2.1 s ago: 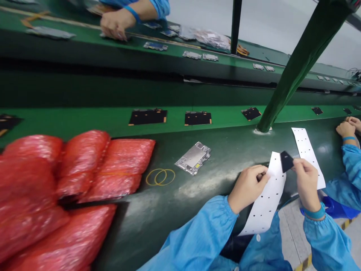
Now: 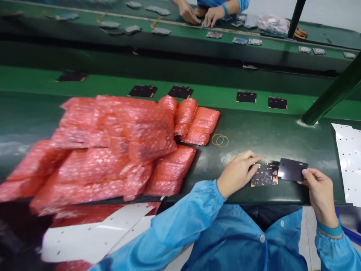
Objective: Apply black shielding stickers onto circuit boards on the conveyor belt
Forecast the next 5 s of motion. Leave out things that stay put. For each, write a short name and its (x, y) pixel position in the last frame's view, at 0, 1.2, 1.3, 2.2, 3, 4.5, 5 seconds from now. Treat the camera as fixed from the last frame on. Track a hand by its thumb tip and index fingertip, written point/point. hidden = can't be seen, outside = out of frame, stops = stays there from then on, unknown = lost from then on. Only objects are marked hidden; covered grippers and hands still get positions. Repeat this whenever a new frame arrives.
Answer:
black shielding sticker: (293, 170) (255, 172) (255, 172) (253, 171) (252, 169) (281, 99) (281, 99)
left hand: (257, 164)/(262, 160) (248, 197)/(252, 191) (248, 196)/(251, 191) (247, 197)/(251, 191) (249, 202)/(259, 187) (239, 141)/(244, 132) (203, 131)/(200, 132)
right hand: (303, 169)/(303, 172) (276, 176)/(279, 179) (276, 176)/(278, 179) (276, 176)/(278, 179) (285, 178)/(284, 173) (280, 172)/(277, 164) (266, 166)/(261, 159)

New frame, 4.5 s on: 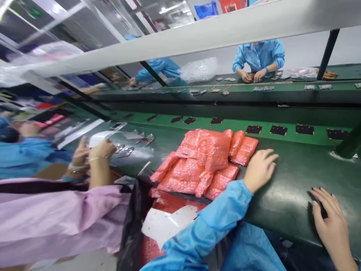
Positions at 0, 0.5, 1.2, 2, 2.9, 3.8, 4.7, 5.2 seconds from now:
red bubble wrap packet: (236, 143) (239, 140) (293, 151) hidden (314, 155) (315, 162) (338, 174) outside
yellow rubber band: hidden hidden (291, 151) (274, 167) (251, 168) stops
left hand: (273, 164)/(278, 156) (246, 153)/(245, 153) (282, 157)/(283, 155) (265, 167)/(264, 172) (301, 166)/(290, 143) (292, 148)/(290, 145) (273, 129)/(268, 138) (347, 114)/(322, 130)
right hand: (314, 204)/(310, 195) (298, 193)/(293, 184) (293, 146)/(290, 148) unknown

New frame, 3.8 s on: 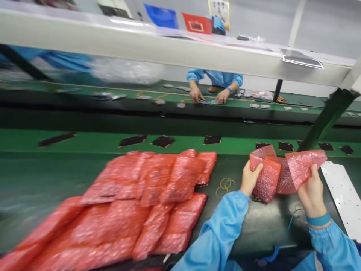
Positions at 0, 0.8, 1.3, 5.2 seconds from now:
red bubble wrap packet: (284, 172) (302, 178) outside hidden
white backing sheet: (342, 190) (342, 190) (342, 190) outside
left hand: (263, 163)/(260, 160) (246, 147)/(241, 156) (304, 135)/(289, 146) outside
right hand: (314, 162)/(306, 161) outside outside unknown

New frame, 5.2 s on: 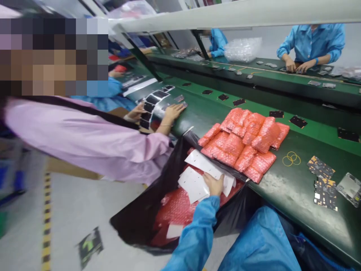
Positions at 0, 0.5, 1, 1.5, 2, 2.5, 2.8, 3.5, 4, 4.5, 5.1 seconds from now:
circuit board: (350, 188) (350, 188) (350, 188) (350, 188) (348, 183) (347, 178) (346, 170) (350, 157) stops

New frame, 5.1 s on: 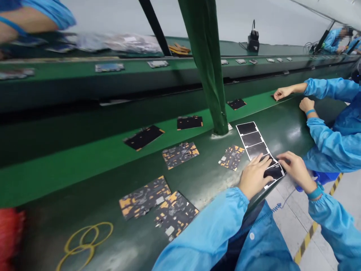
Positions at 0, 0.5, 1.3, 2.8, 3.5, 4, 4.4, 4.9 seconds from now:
circuit board: (176, 215) (176, 215) (176, 215) (176, 215) (187, 230) stops
black shielding sticker: (274, 173) (273, 171) (271, 172) (238, 197) (231, 203) (206, 226) (201, 227) (201, 229)
left hand: (272, 178)/(272, 160) (273, 172)/(275, 162) (271, 172)/(275, 166) (223, 199)/(229, 197) (187, 255)/(190, 239) (181, 268)/(171, 241) outside/(185, 260) outside/(185, 261)
right hand: (279, 160)/(275, 158) (278, 164)/(275, 163) (277, 165)/(276, 165) (246, 192)/(248, 184) (237, 196)/(244, 196) (211, 214)/(224, 212) (205, 217)/(218, 214) (204, 218)/(215, 217)

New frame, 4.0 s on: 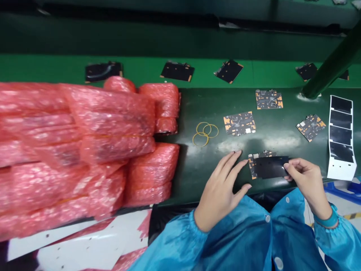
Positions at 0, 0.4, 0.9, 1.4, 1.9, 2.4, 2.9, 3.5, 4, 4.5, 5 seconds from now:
left hand: (249, 181)/(249, 160) (247, 191)/(251, 178) (247, 191)/(251, 179) (261, 184)/(258, 155) (260, 173)/(264, 167) (258, 170)/(261, 171) (246, 183)/(250, 173) (247, 185)/(251, 175) (247, 184)/(251, 176) (245, 185)/(251, 176) (246, 190)/(261, 175)
right hand: (283, 162)/(285, 167) (276, 160)/(281, 165) (275, 161)/(280, 166) (278, 165)/(283, 170) (285, 167)/(288, 171) (283, 163)/(285, 167) (278, 162)/(282, 167) stops

